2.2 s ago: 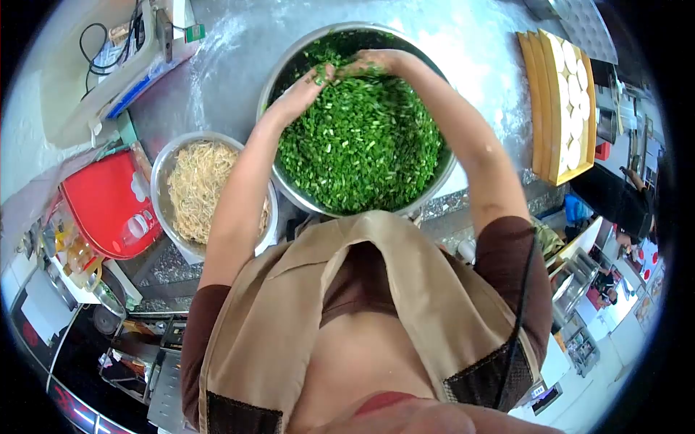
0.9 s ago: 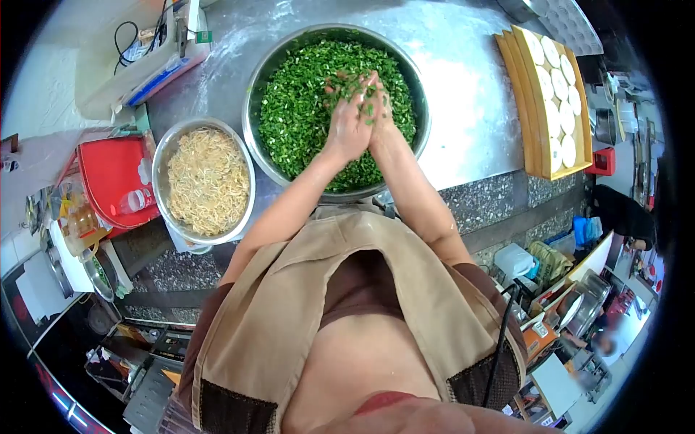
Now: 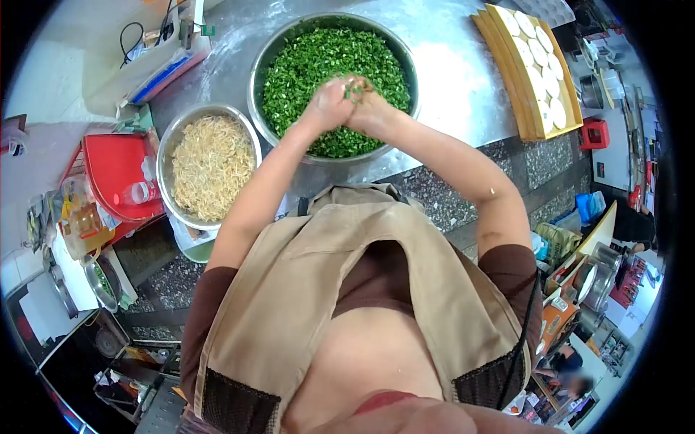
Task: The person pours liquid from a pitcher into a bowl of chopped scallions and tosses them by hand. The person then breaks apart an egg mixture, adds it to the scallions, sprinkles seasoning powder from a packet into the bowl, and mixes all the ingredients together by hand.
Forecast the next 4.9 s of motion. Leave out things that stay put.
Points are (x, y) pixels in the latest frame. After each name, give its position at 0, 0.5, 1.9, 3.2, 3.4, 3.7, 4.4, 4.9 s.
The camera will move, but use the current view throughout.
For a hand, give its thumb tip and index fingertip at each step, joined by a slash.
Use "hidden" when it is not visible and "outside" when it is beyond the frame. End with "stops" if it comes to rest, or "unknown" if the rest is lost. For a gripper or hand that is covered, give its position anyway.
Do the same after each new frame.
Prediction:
small steel pot: hidden hidden hidden (594, 96) (594, 96) (594, 96) (613, 142) (618, 147)
left hand: (352, 86)/(358, 82) (339, 102)/(346, 88) (360, 95)/(369, 73) (481, 56)/(468, 33) (584, 83)/(581, 70) (607, 112)/(605, 105) (616, 138)/(614, 138) (611, 122)/(608, 121)
right hand: (358, 118)/(340, 112) (352, 83)/(333, 62) (396, 55)/(341, 57) (566, 131)/(562, 125) (596, 150)/(592, 145) (606, 167)/(602, 160) (621, 162)/(618, 163) (620, 160)/(619, 160)

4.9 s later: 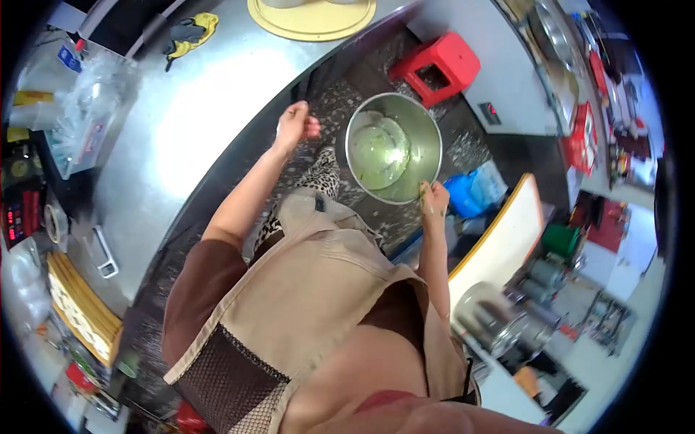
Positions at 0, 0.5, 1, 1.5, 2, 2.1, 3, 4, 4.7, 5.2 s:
small steel pot: (393, 148) (414, 66) (248, 50) (224, 71) stops
stainless steel fridge door: (241, 157) (225, 173) (282, 189) (314, 244) (297, 248) (297, 247) hidden hidden hidden hidden
steel bowl of scrambled egg: hidden hidden hidden (216, 160) (199, 112) (204, 120) (241, 211) (132, 190) (120, 190) (120, 190)
clear plastic wrap cover: hidden hidden hidden (220, 162) (206, 115) (211, 124) (240, 216) (131, 192) (112, 188) (108, 192)
left hand: (306, 106)/(308, 106) (301, 87)/(302, 84) (357, 202)/(354, 198) (353, 306)/(350, 303) (355, 309)/(352, 307) (356, 305)/(352, 304) (277, 286)/(276, 278) (146, 249)/(152, 229) (109, 194)/(111, 190) (131, 189)/(130, 194)
right hand: (420, 182)/(418, 181) (457, 80)/(454, 81) (298, 29)/(298, 35) (247, 135)/(255, 142) (213, 86)/(214, 89) (222, 93)/(223, 95) (280, 162)/(270, 159) (152, 150)/(152, 149) (135, 200)/(143, 194) (132, 172)/(142, 161)

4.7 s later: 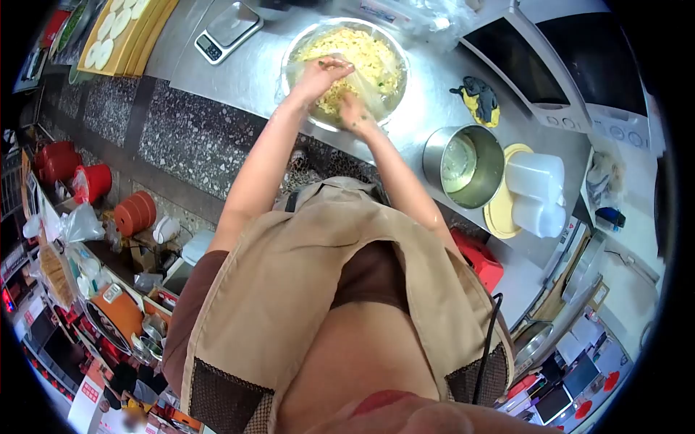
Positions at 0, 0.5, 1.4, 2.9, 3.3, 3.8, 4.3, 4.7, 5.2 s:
handful of scrambled egg: hidden hidden (343, 100) (350, 109) (353, 98) (360, 92) (39, 109) hidden hidden
left hand: (346, 69)/(345, 67) (334, 75)/(322, 68) (336, 98)/(332, 100) (336, 95)/(330, 96) (355, 92)/(348, 90) (391, 91)/(383, 82) (122, 27)/(116, 27) unknown
right hand: (341, 102)/(342, 102) (357, 78)/(366, 83) (356, 95)/(357, 89) (362, 92)/(355, 95) (367, 95)/(351, 90) (403, 104)/(384, 93) (150, 9)/(146, 8) unknown

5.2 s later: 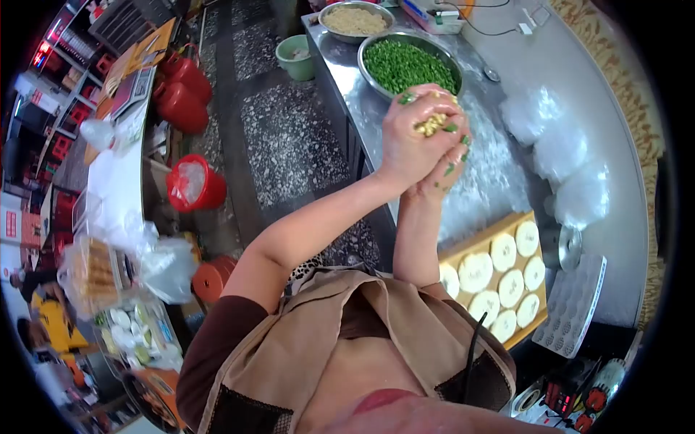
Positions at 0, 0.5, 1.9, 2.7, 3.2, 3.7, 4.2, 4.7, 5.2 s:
handful of scrambled egg: (432, 125) (428, 43) (411, 64) stops
left hand: (457, 131)/(456, 118) (425, 26)/(424, 21) (405, 41)/(419, 42) outside outside outside outside outside outside
right hand: (460, 126)/(446, 111) (437, 31)/(435, 34) (422, 60)/(434, 62) outside outside outside outside outside (430, 43)/(433, 50)

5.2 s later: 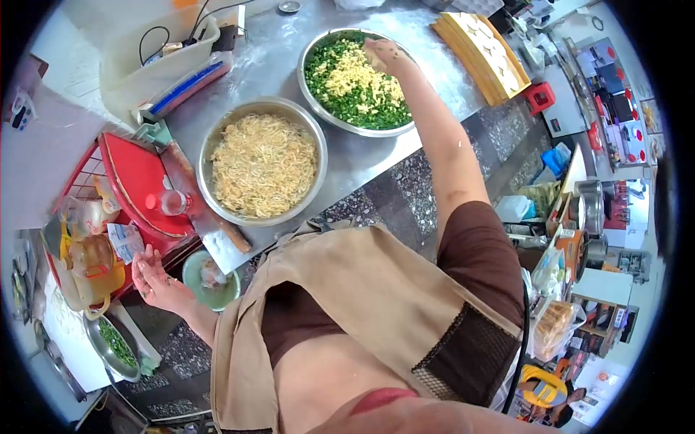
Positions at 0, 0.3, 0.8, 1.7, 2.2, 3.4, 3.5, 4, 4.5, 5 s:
left hand: (140, 265)/(137, 256) (157, 279)/(152, 269) (123, 284)/(121, 276) (121, 338)/(121, 333) (106, 318)/(106, 312) (104, 275)/(105, 265) (117, 258)/(117, 248) (175, 198)/(176, 189) (164, 230)/(164, 222) (98, 224)/(96, 225)
right hand: (362, 45)/(362, 46) (374, 39)/(381, 44) (347, 64)/(350, 54) (95, 224)/(95, 218) (75, 217)/(76, 216) (163, 81)/(153, 78) (273, 40)/(270, 39) (391, 56)/(390, 53) (386, 69)/(389, 62) (370, 68)/(375, 54)

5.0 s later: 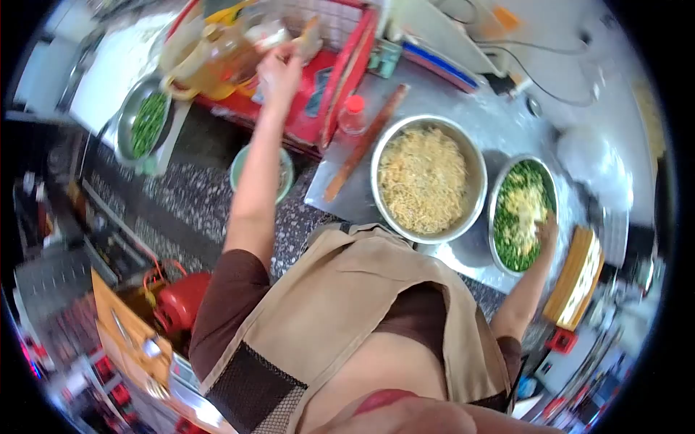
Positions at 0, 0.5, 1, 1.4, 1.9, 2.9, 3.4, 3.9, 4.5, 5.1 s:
white and orange seasoning packet: (307, 41) (278, 32) (410, 92) (541, 214) (563, 232) (546, 228) (549, 236) (544, 237) (545, 243) (444, 151)
left hand: (295, 52)/(290, 48) (294, 17)/(286, 12) (506, 122)/(507, 98) (583, 234)/(581, 224) (531, 211)/(528, 207) (496, 188)/(493, 185) (500, 195)/(498, 192) (501, 199)/(499, 196) (503, 206)/(501, 201) (471, 190)/(465, 186)
right hand: (537, 218)/(546, 213) (586, 237)/(588, 239) (527, 229)/(534, 210) (558, 266)/(558, 248) (565, 260)/(574, 258) (553, 249)/(562, 249) (552, 256)/(560, 257) (548, 259)/(558, 259) (549, 265)/(551, 261) (475, 203)/(457, 181)

